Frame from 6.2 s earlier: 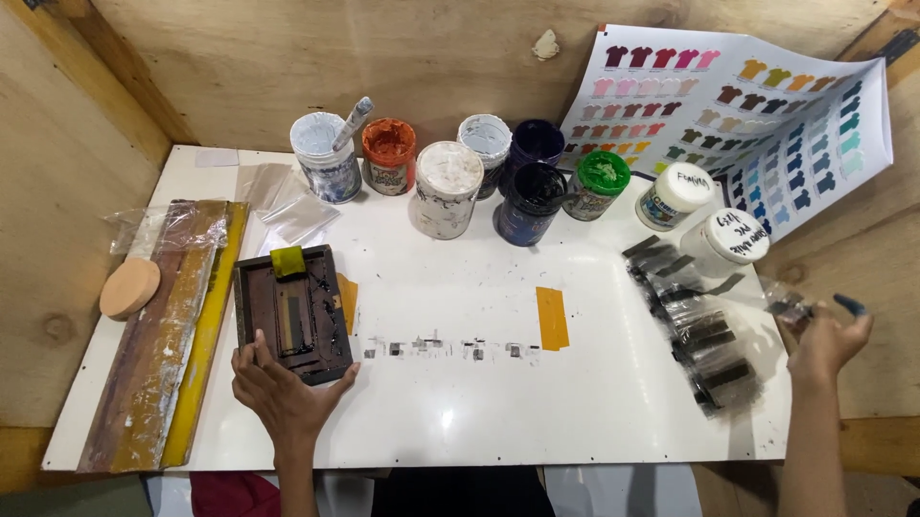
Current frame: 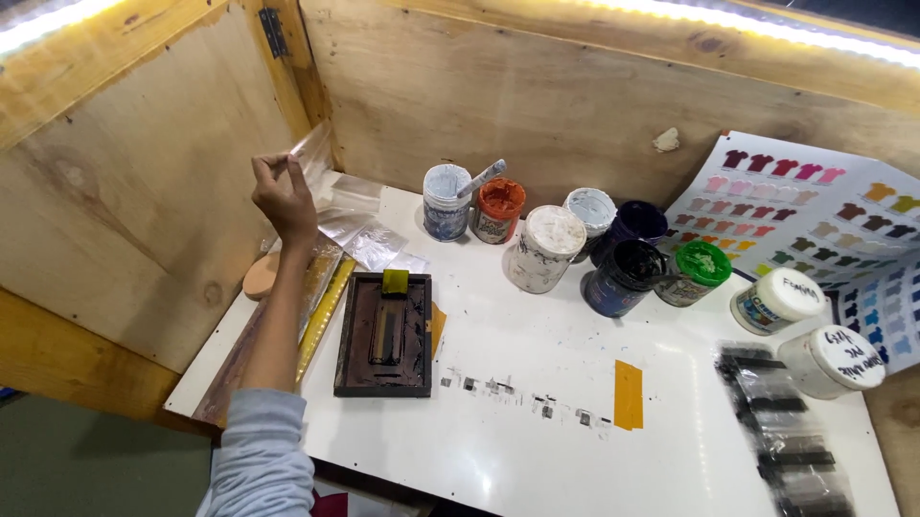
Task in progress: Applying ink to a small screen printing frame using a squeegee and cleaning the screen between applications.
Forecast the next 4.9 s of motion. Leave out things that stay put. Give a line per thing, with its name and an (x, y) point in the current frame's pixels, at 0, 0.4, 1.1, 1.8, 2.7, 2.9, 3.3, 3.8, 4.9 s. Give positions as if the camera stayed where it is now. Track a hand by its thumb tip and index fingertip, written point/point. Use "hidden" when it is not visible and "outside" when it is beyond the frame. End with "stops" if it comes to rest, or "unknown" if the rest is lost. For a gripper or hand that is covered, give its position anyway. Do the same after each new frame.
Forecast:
blank clear plastic sheet: (310, 158) (371, 301) outside outside outside (510, 513) (502, 443) (510, 382) (530, 364)
left hand: (290, 155)/(285, 159) (400, 316)/(386, 313) (578, 513)/(560, 495) outside outside/(514, 514) (494, 473)/(482, 466) (527, 429)/(519, 423) (476, 346)/(464, 341) (506, 361)/(483, 326)

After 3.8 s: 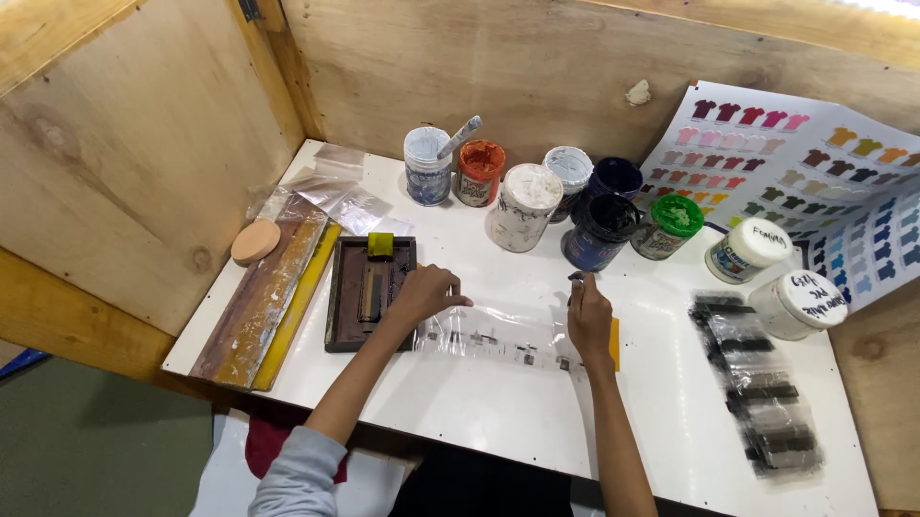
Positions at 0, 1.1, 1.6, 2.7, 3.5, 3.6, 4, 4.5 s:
small dark screen printing frame: (369, 292) (369, 292) (369, 292) (369, 292) (369, 292) (369, 292) (378, 295) (396, 301)
blank clear plastic sheet: (499, 336) (521, 303) (521, 306) (536, 327) (551, 302) stops
left hand: (465, 304)/(454, 301) (494, 317)/(472, 286) (513, 328)/(490, 294) (527, 335)/(518, 308) (394, 353)/(355, 310) (391, 352)/(353, 315) (384, 353)/(362, 346) (402, 363)/(377, 355)
right hand: (581, 280)/(574, 283) (567, 291)/(583, 277) (577, 290)/(575, 272) (548, 299)/(548, 277) (593, 291)/(603, 281) (595, 291)/(605, 282) (601, 291)/(608, 281) (615, 291)/(608, 290)

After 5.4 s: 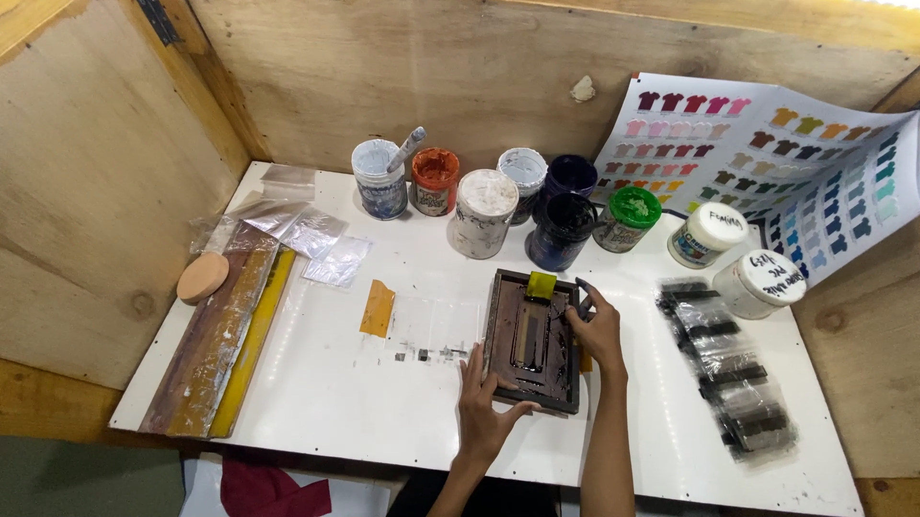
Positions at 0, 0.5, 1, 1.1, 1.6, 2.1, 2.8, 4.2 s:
long black ink spatula: hidden hidden hidden hidden hidden (598, 219) (650, 221) (666, 237)
left hand: (538, 401)/(510, 391) (531, 399)/(529, 388) stops
right hand: (570, 306)/(578, 279) (576, 303)/(577, 294) (575, 305)/(582, 283) (573, 305)/(583, 285) (573, 294)/(585, 278) (585, 223)/(597, 218) (696, 218)/(692, 223) (709, 246)/(715, 245)

